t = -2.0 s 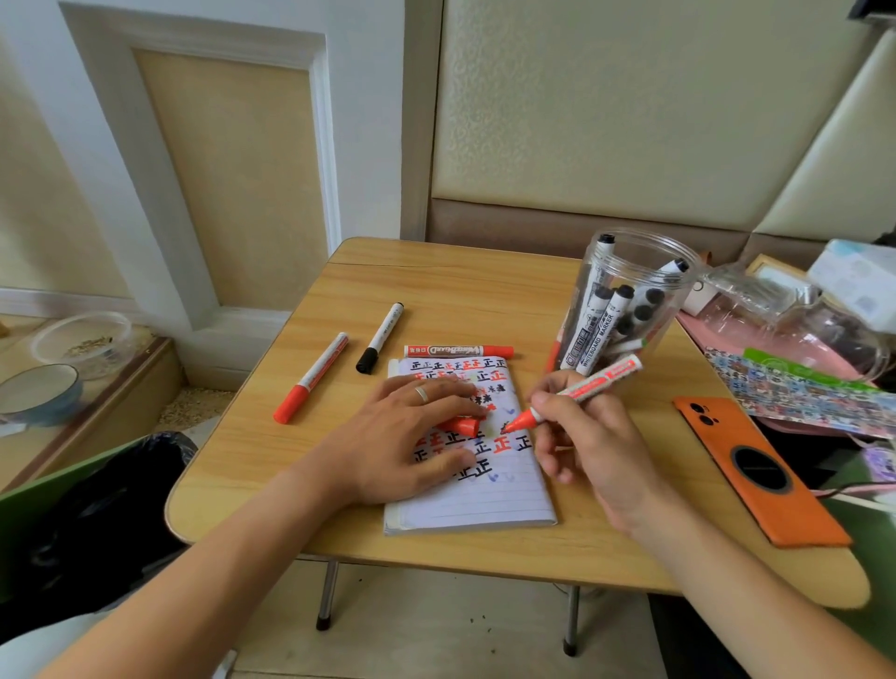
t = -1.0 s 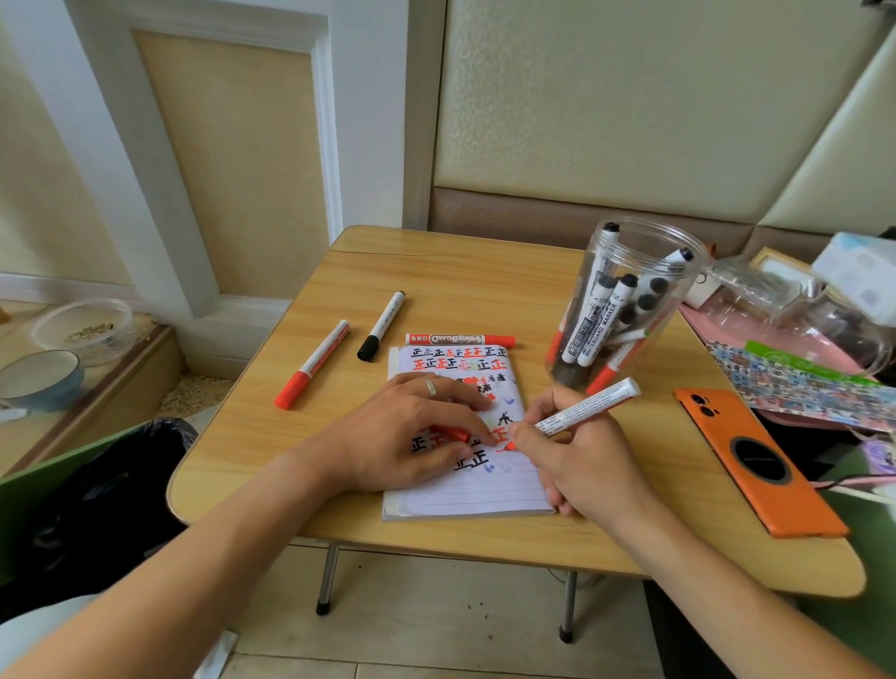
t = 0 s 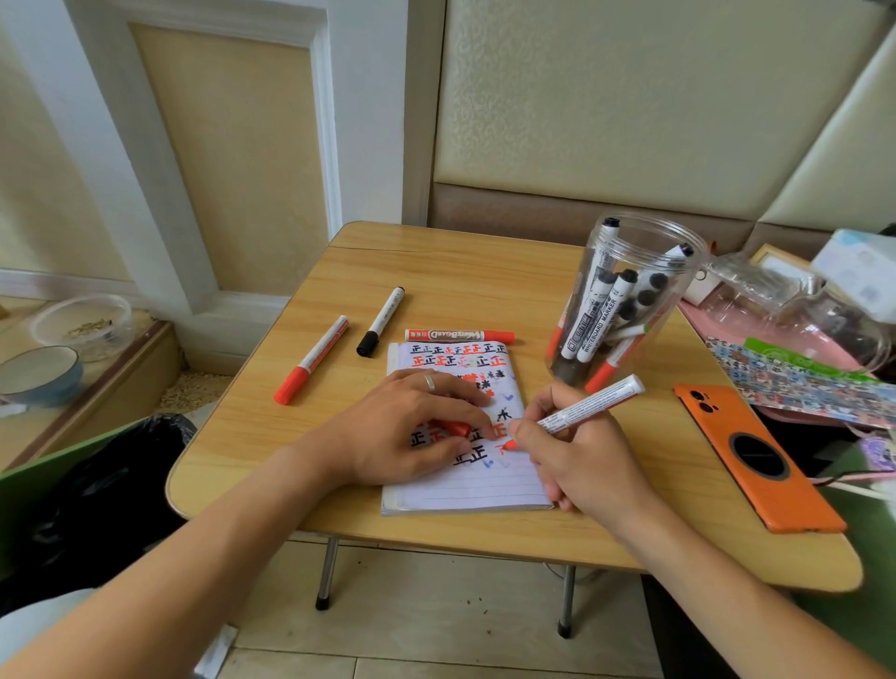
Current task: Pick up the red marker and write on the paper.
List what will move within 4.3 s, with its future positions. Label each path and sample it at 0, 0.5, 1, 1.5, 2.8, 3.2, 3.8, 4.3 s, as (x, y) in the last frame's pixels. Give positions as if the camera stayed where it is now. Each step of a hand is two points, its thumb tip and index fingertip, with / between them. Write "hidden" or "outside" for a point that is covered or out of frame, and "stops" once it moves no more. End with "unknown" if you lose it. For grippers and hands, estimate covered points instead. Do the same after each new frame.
red marker with white barrel: (574, 414) (566, 422) (574, 411) (553, 390) (500, 393) (483, 401) (475, 403) (499, 365)
red marker cap: (452, 427) (452, 426) (450, 421) (458, 397) (442, 391) (432, 396) (431, 399) (450, 393)
left hand: (469, 439)/(493, 425) (468, 437)/(492, 424) (463, 437)/(481, 404) (454, 395)/(464, 393) (462, 395)/(463, 381) (462, 403)/(466, 391) (458, 401)/(453, 404) (464, 398)/(458, 385)
right hand: (514, 420)/(533, 431) (505, 431)/(528, 443) (515, 425)/(537, 433) (505, 384)/(501, 390) (496, 404)/(500, 388) (476, 413)/(481, 397) (473, 402)/(476, 410) (506, 349)/(518, 332)

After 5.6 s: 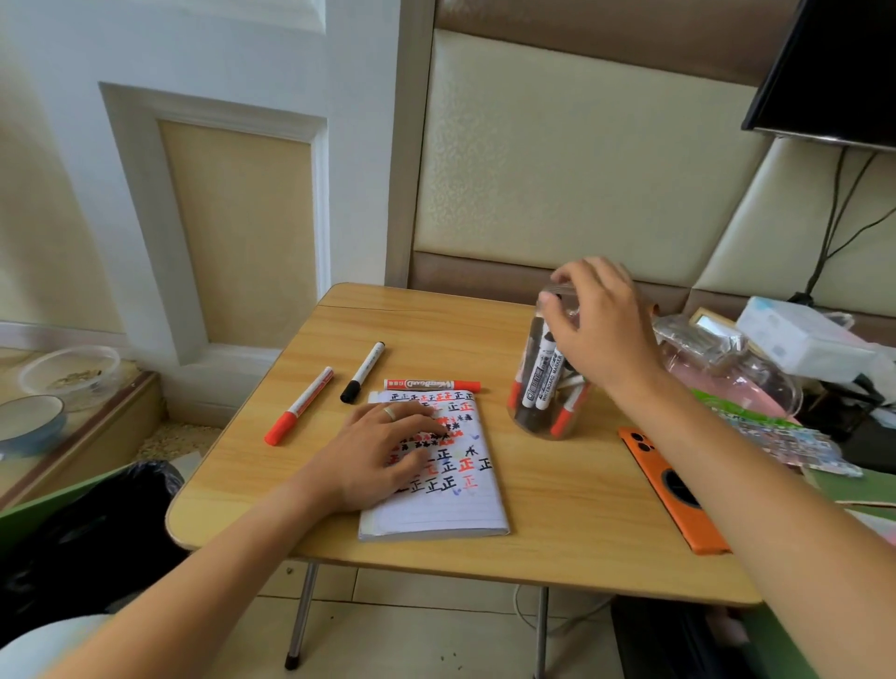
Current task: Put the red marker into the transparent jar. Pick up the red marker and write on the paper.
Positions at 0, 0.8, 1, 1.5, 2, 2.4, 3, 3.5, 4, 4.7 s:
red marker with white barrel: (433, 385) (430, 365) (435, 359) (467, 414) (456, 435) (434, 436) (477, 414) (454, 455) (465, 446) (500, 402)
red marker cap: (466, 385) (445, 405) (440, 411) (425, 425) (429, 435) (425, 437) (419, 429) (423, 429) (437, 428) (439, 415)
left hand: (429, 446)/(447, 427) (414, 433)/(430, 423) (424, 430)/(424, 414) (418, 418)/(421, 435) (433, 432)/(435, 443) (427, 424)/(427, 440) (421, 436)/(419, 429) (420, 435)/(430, 416) (427, 436)/(433, 417) (418, 434)/(444, 412)
right hand: (550, 292)/(558, 285) (450, 367)/(441, 359) (438, 378)/(439, 374) (465, 409)/(467, 411) (441, 439)/(439, 433) (427, 441)/(428, 442) (473, 410)/(466, 396) (448, 481)/(443, 434) (456, 473)/(456, 425) (475, 392)/(462, 405)

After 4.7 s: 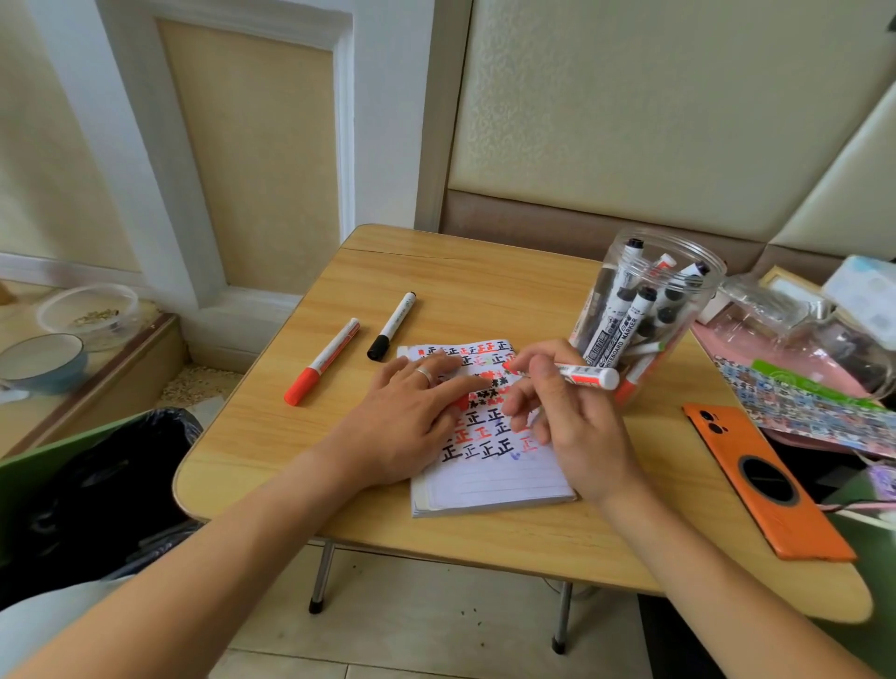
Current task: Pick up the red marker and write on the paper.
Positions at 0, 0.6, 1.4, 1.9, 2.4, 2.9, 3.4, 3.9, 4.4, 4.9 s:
red marker with white barrel: (563, 372) (528, 430) (519, 433) (519, 440) (526, 435) (514, 445) (521, 439) (544, 397) (531, 400) (497, 407)
red marker cap: (479, 379) (453, 400) hidden hidden hidden hidden hidden (462, 394) (463, 400) (453, 395)
left hand: (456, 402)/(485, 376) (465, 406)/(478, 381) (472, 420)/(485, 382) (473, 420)/(486, 380) (473, 420)/(485, 382) (471, 419)/(486, 381) (458, 404)/(487, 380) (456, 395)/(469, 381) (456, 397)/(463, 385) (462, 392)/(465, 377)
right hand: (533, 359)/(513, 372) (477, 430)/(486, 440) (471, 439)/(485, 451) (471, 447)/(484, 459) (477, 443)/(490, 452) (460, 450)/(476, 462) (477, 448)/(493, 460) (498, 395)/(508, 392) (481, 404)/(488, 397) (505, 389)/(506, 391)

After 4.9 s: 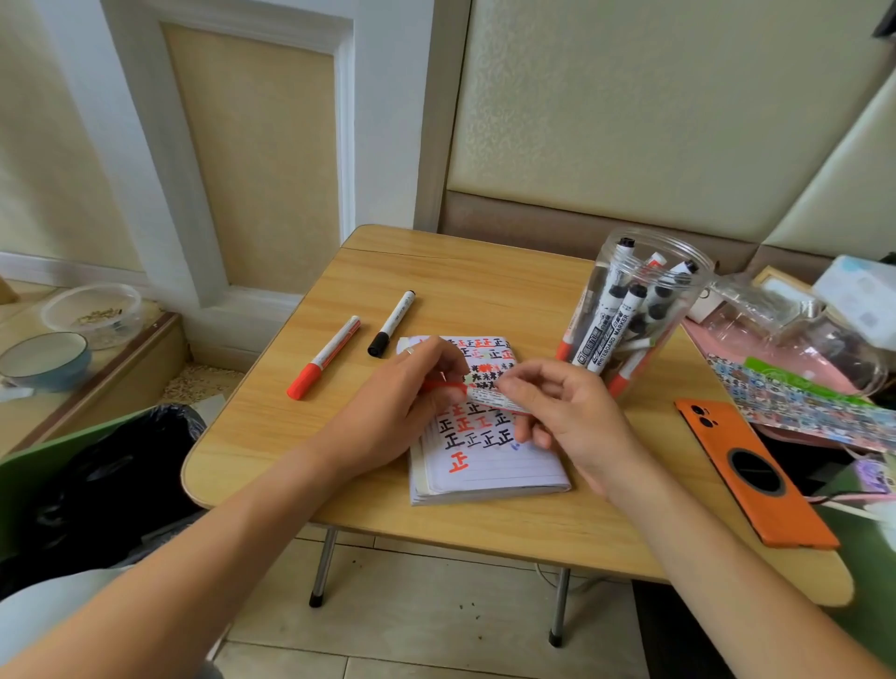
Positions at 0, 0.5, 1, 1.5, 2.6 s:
red marker with white barrel: (493, 400) (492, 401) (491, 402) (676, 223) hidden
red marker cap: (451, 389) (442, 395) (517, 343) (616, 274) hidden
left hand: (459, 386)/(462, 371) (464, 399)/(464, 400) (461, 398)/(459, 404) (459, 407)/(485, 379) (461, 407)/(486, 383)
right hand: (501, 384)/(502, 385) (473, 409)/(484, 397) (469, 399)/(485, 402) (703, 200)/(742, 154) (612, 222)/(620, 278)

